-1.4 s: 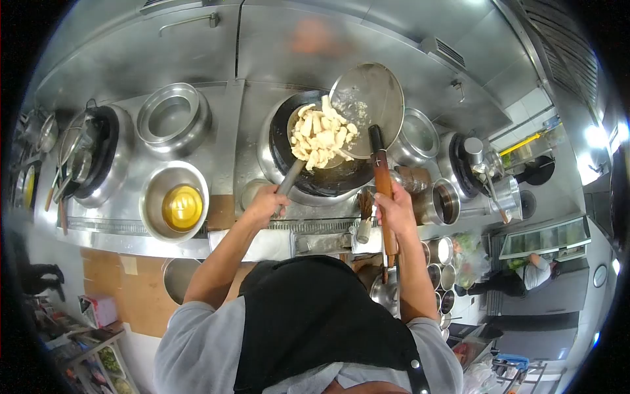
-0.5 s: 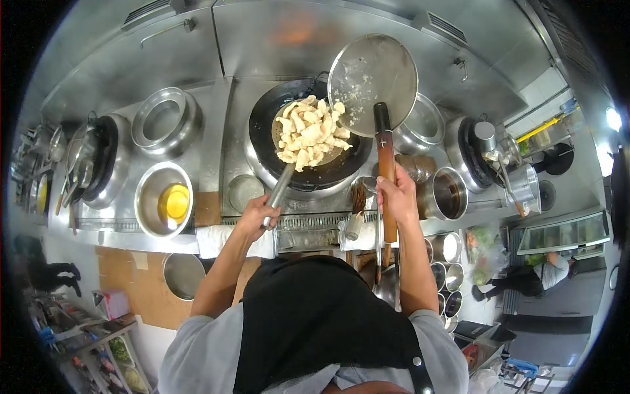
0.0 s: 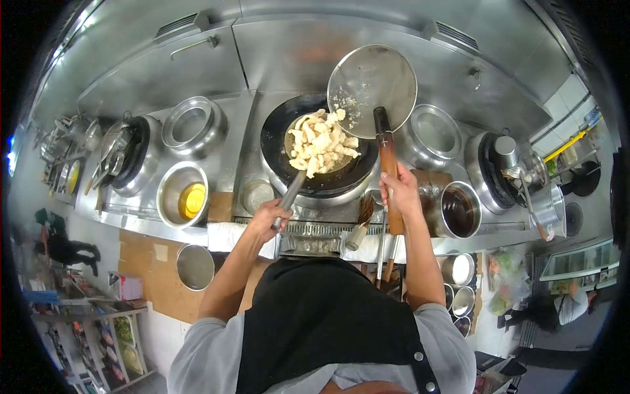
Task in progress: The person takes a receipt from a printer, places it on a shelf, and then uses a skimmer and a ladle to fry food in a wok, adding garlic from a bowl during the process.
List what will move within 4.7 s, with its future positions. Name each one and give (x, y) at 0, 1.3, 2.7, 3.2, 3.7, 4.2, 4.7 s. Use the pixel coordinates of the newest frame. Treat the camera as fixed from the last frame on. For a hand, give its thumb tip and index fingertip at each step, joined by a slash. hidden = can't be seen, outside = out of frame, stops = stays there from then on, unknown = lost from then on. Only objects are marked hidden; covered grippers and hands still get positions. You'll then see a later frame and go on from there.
perforated steel skimmer: (317, 145) (290, 77) (216, 176) (244, 197) (251, 197) stops
mesh strainer with wooden handle: (372, 92) (309, 134) (295, 149) (288, 123) (350, 130) (314, 148) (317, 138)
batch of pale fried food pieces: (322, 142) (295, 71) (220, 171) (246, 194) (254, 193) stops
left hand: (287, 213)/(292, 204) (245, 145)/(254, 136) (195, 249)/(198, 245) (226, 262)/(227, 257) (232, 253)/(237, 256) (237, 317)/(240, 321) (250, 314)/(250, 315)
right hand: (384, 174)/(383, 165) (331, 187)/(334, 186) (312, 200)/(315, 200) (310, 175)/(313, 177) (374, 187)/(376, 183) (349, 200)/(349, 197) (347, 196)/(346, 193)

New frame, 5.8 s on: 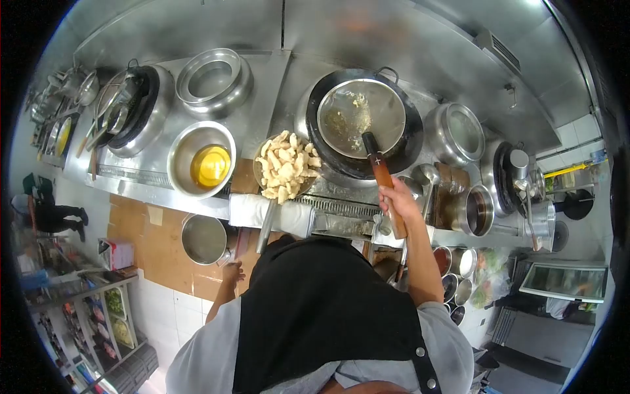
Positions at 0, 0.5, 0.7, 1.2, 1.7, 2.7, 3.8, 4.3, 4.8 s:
mesh strainer with wooden handle: (361, 118) (390, 106) (424, 105) (374, 135) (357, 110) (483, 212) hidden (484, 211) (484, 211)
steel mixing bowl: hidden hidden hidden hidden hidden hidden outside outside (255, 242)
peeled garlic cloves: hidden hidden hidden hidden hidden hidden outside outside (232, 209)
left hand: (240, 261)/(241, 264) (235, 247)/(236, 247) (237, 261)/(238, 264) (241, 257)/(242, 258) (240, 278)/(242, 280) (271, 333)/(270, 332) outside outside (244, 285)/(237, 270)
right hand: (380, 187)/(380, 183) (405, 174)/(404, 172) (433, 173)/(434, 170) (394, 199)/(393, 196) (379, 175)/(376, 175) (467, 256)/(472, 255) (241, 371)/(232, 361) (306, 315)/(303, 304) (388, 281)/(388, 271)

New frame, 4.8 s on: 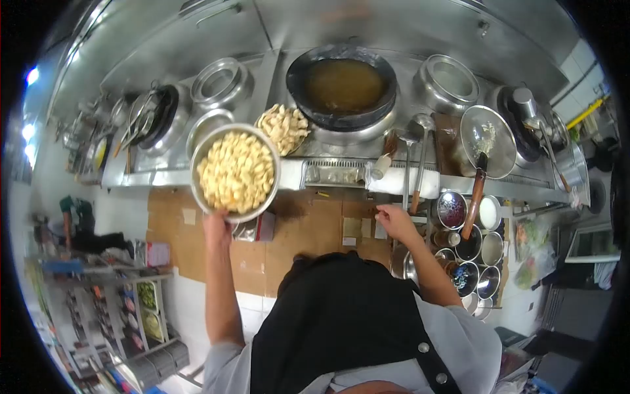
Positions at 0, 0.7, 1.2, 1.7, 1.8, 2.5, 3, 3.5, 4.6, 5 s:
steel mixing bowl: (235, 172) (301, 54) (303, 44) (327, 35) (333, 32) (315, 48) (219, 186) (229, 391) hidden hidden
peeled garlic cloves: (235, 172) (299, 72) (302, 68) (325, 70) (329, 72) (342, 85) stops
long steel ladle with wooden grip: (421, 124) (421, 124) (421, 124) (421, 124) (421, 124) (421, 124) (421, 124) (421, 124) (421, 124) (432, 111)
left hand: (224, 210)/(222, 200) (274, 54)/(273, 54) (280, 38)/(283, 34) (306, 33)/(316, 19) (310, 31)/(322, 16) (274, 66)/(265, 48) (223, 210)/(228, 210) outside (250, 212)/(253, 213) (268, 180)/(268, 186)
right hand: (378, 217)/(379, 207) (400, 226)/(404, 222) (396, 227)/(399, 225) (399, 242)/(403, 238) (401, 244)/(405, 240) (419, 231)/(422, 224) (381, 219)/(382, 211) (278, 301)/(275, 293) (421, 186)/(421, 192) (422, 180)/(423, 185)

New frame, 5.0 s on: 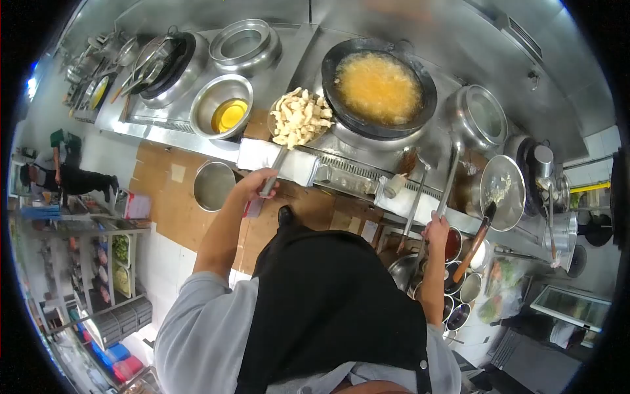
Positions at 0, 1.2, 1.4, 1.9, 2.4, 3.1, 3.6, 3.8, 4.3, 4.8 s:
perforated steel skimmer: (298, 120) (279, 152) (267, 175) (216, 261) (183, 357) outside outside outside outside (147, 356)
batch of pale fried food pieces: (300, 117) (284, 147) (270, 169) (220, 246) (184, 331) outside outside (175, 387) stops
peeled garlic cloves: (378, 89) (377, 81) (378, 82) (375, 96) (362, 109) (362, 109) (362, 109) (362, 109) (362, 109) (373, 96)
long steel ladle with wooden grip: (457, 141) (381, 84) (378, 75) (374, 72) hidden hidden hidden hidden hidden (382, 84)
left hand: (278, 173)/(277, 179) (265, 238)/(261, 234) (274, 267)/(269, 262) (266, 330)/(259, 320) (242, 385)/(240, 385) outside outside outside outside (195, 354)/(196, 354)
right hand: (433, 213)/(432, 218) (409, 157)/(414, 136) (412, 144)/(416, 124) (403, 145)/(403, 127) (391, 162)/(394, 149) (381, 194)/(386, 183) (374, 196)/(378, 185) (369, 194)/(373, 184) (382, 179)/(385, 172) (410, 155)/(408, 136)

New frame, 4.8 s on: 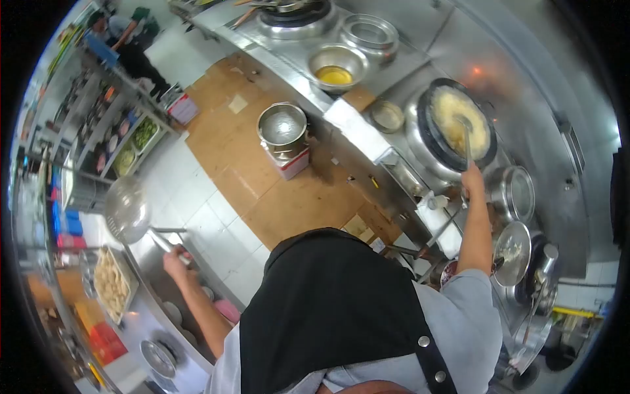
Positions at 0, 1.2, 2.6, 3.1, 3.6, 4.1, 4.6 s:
perforated steel skimmer: (127, 210) (391, 104) (518, 187) (400, 87) (390, 110) stops
mesh strainer with wooden handle: (512, 253) (512, 253) (512, 253) (516, 251) (530, 250) (480, 375) outside
left hand: (175, 246)/(176, 247) (359, 135)/(356, 136) (500, 191)/(501, 181) (382, 148)/(379, 143) (339, 135)/(337, 142) (283, 226)/(279, 228) (315, 316)/(308, 314)
right hand: (468, 175)/(471, 162) (453, 169)/(464, 159) (473, 303)/(472, 302) (482, 276)/(481, 271) (476, 298)/(478, 292) (421, 388)/(426, 381) outside

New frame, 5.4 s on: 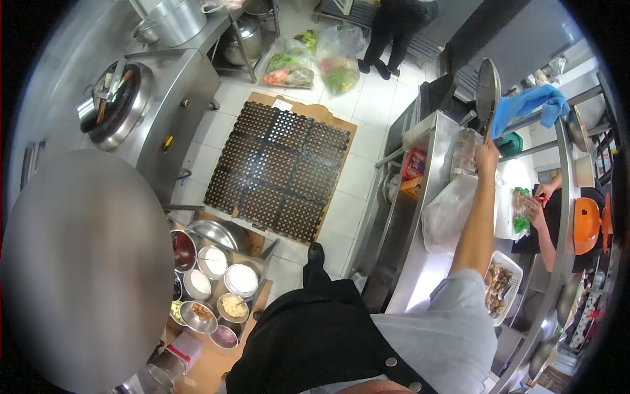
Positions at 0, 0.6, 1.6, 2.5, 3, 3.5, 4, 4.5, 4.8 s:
mesh strainer with wooden handle: (487, 97) (92, 326) (104, 373) (102, 380) (102, 380) (110, 380) (110, 374) (108, 366) (108, 366)
long steel ladle with wooden grip: (79, 292) (79, 292) (79, 292) (77, 303) (77, 316) (88, 345) (94, 353) (69, 283) (77, 299)
left hand: (241, 358)/(243, 360) (213, 373)/(212, 371) (125, 382)/(126, 382) (123, 366)/(128, 359) (143, 383)/(143, 377) (134, 393)/(133, 389) outside/(131, 389) (127, 360)/(127, 357) (133, 371)/(137, 367)
right hand: (481, 143)/(483, 136) (192, 356)/(193, 348) (85, 328)/(77, 312) (83, 332)/(84, 331) (79, 341)/(82, 340) (88, 361)/(92, 362) (101, 367)/(98, 362) (81, 317)/(77, 307) (80, 324)/(81, 322)

